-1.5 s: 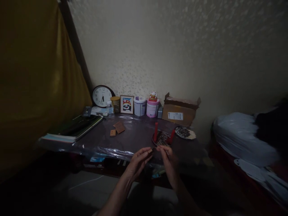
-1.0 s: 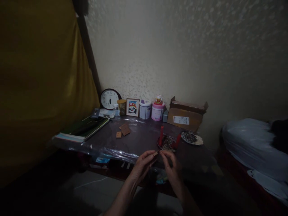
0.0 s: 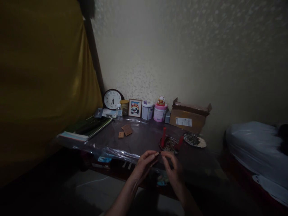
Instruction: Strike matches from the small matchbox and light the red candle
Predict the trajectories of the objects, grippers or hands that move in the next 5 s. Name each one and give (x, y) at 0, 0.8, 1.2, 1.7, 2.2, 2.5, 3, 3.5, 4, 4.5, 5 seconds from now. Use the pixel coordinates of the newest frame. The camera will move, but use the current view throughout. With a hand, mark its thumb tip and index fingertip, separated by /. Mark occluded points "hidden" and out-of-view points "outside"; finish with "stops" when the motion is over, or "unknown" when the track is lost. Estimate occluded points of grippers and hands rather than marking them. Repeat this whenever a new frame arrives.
left hand: (154, 156)/(155, 154) (153, 154)/(154, 151) stops
right hand: (164, 157)/(162, 155) (164, 156)/(162, 153) (162, 152)/(159, 150) (164, 155)/(161, 152) (166, 156)/(162, 152) (168, 151)/(166, 150) (167, 155)/(164, 153) (169, 150)/(168, 150) (168, 153)/(167, 154) (165, 156)/(162, 153) (165, 156)/(161, 154)

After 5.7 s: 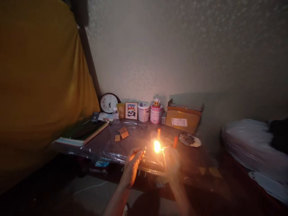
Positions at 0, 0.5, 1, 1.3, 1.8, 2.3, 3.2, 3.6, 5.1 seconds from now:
wooden matchstick: (158, 150) (162, 149) (163, 148) (163, 148) (164, 147) (165, 143) (166, 136) stops

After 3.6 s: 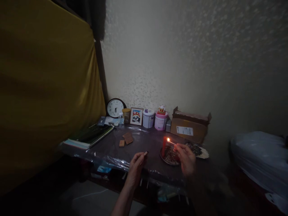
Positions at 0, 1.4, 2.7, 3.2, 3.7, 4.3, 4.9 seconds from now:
wooden matchstick: (172, 143) (171, 143) (168, 136) stops
right hand: (176, 146)/(177, 146) (176, 146)/(176, 147) (171, 137)/(171, 138) stops

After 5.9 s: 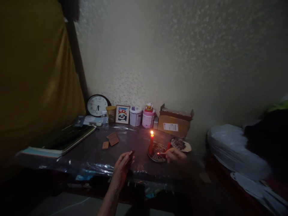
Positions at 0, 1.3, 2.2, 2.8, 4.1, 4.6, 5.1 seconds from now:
small brown matchbox: (131, 154) (145, 163) (149, 166) (149, 167) (147, 173) stops
wooden matchstick: (162, 154) (191, 145) (189, 145) hidden hidden hidden hidden
left hand: (129, 154)/(131, 153) (142, 162)/(142, 161) (145, 166)/(146, 166) (146, 167)/(146, 166) (146, 178)/(146, 169) (143, 171)/(145, 169) (143, 171)/(144, 168)
right hand: (167, 150)/(167, 155) (194, 145)/(193, 146) (191, 144)/(191, 145) (194, 141)/(192, 142) (150, 177)/(149, 171) (152, 178)/(149, 172) (153, 179)/(149, 171)

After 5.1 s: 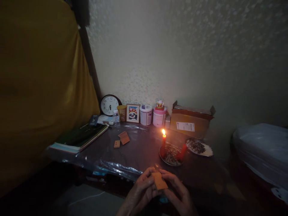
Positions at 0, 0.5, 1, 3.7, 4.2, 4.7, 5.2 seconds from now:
small brown matchbox: (159, 181) (158, 180) (157, 178) (154, 171) stops
left hand: (154, 177)/(156, 174) (154, 177)/(155, 174) (156, 179)/(154, 175) (149, 171)/(147, 171) (149, 171)/(148, 172) (148, 169)/(147, 169) (152, 176)/(147, 170)

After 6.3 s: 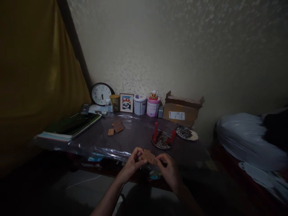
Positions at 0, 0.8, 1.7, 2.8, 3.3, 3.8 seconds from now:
left hand: (148, 161)/(144, 155) (146, 159)/(142, 155) (143, 156)/(141, 151) (144, 155)/(147, 149) (144, 154)/(145, 147) (146, 157)/(147, 146)

